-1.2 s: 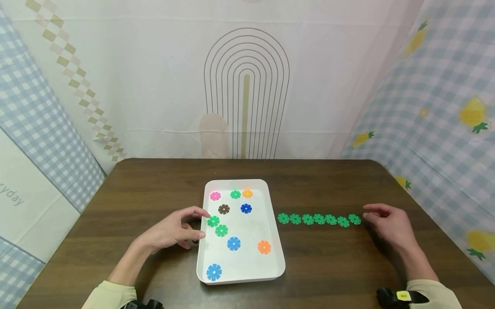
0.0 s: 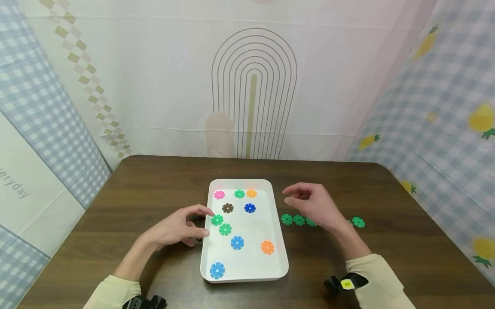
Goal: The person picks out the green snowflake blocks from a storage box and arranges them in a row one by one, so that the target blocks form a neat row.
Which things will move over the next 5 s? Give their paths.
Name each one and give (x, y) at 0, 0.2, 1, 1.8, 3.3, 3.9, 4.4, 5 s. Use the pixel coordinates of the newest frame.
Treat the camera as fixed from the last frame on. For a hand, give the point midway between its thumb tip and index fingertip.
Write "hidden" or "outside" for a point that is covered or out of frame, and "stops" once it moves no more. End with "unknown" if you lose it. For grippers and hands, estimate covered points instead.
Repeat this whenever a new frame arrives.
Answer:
green snowflake block: (225, 229) (225, 229) (225, 229) (225, 229) (226, 228) (224, 229) (235, 216) (259, 215)
right hand: (286, 198) (273, 204) (242, 218) (230, 225) (228, 228) (227, 227) (237, 216) (262, 214)

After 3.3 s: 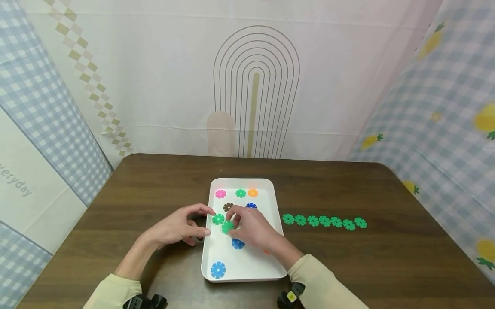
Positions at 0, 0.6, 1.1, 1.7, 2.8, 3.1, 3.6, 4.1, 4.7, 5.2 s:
green snowflake block: (227, 227) (225, 229) (236, 216) (261, 215) (305, 217) (318, 212) (336, 211) (354, 212) (371, 217) (374, 222)
right hand: (229, 227) (228, 227) (238, 216) (264, 213) (308, 216) (321, 212) (339, 210) (357, 209) (373, 216) (378, 221)

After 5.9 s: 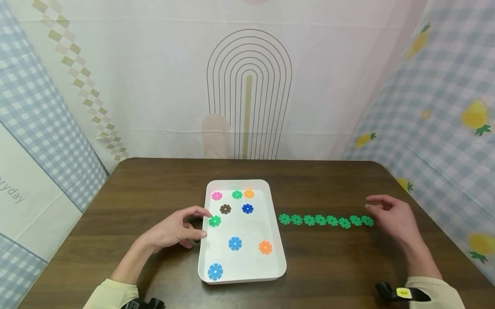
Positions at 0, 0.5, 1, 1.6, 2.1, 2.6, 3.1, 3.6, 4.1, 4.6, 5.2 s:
right hand: (366, 201) (326, 182) (283, 187) (233, 200) (220, 207) (217, 217) (217, 221) stops

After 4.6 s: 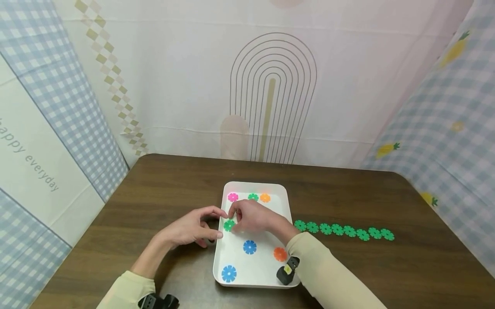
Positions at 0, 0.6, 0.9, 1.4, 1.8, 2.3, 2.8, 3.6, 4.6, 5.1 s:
green snowflake block: (230, 226) (228, 226) (228, 226) (233, 220) (242, 211) (274, 210) (325, 214) (390, 227) (401, 233) (401, 234)
right hand: (233, 224) (233, 224) (234, 225) (238, 221) (244, 210) (276, 209) (328, 214) (392, 225) (408, 234) (411, 231)

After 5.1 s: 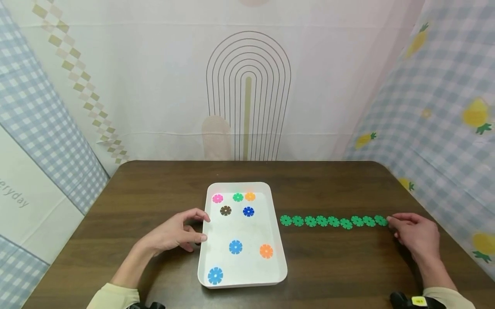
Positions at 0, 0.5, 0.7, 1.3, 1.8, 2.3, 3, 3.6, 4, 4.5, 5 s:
green snowflake block: (237, 197) (237, 197) (237, 197) (237, 197) (237, 197) (237, 197) (234, 199) (241, 189) (258, 189) (291, 198) (324, 204)
right hand: (391, 217) (345, 177) (309, 172) (245, 183) (243, 189) (240, 197) (236, 199) (243, 187) (261, 187) (293, 196) (327, 200)

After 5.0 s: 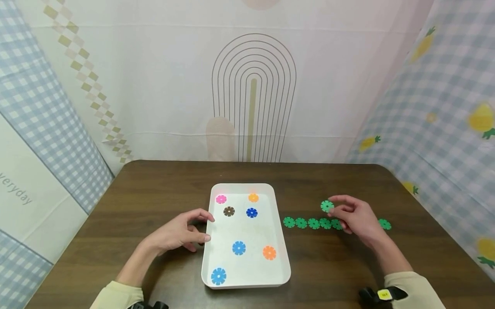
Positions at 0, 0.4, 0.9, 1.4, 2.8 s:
green snowflake block: (327, 206) (353, 209) (385, 212) (397, 220) (397, 222)
white plastic tray: (245, 234) (245, 234) (245, 234) (242, 235) (229, 235)
left hand: (215, 229) (215, 229) (215, 229) (213, 228) (200, 228)
right hand: (330, 203) (355, 207) (386, 212) (399, 219) (403, 222)

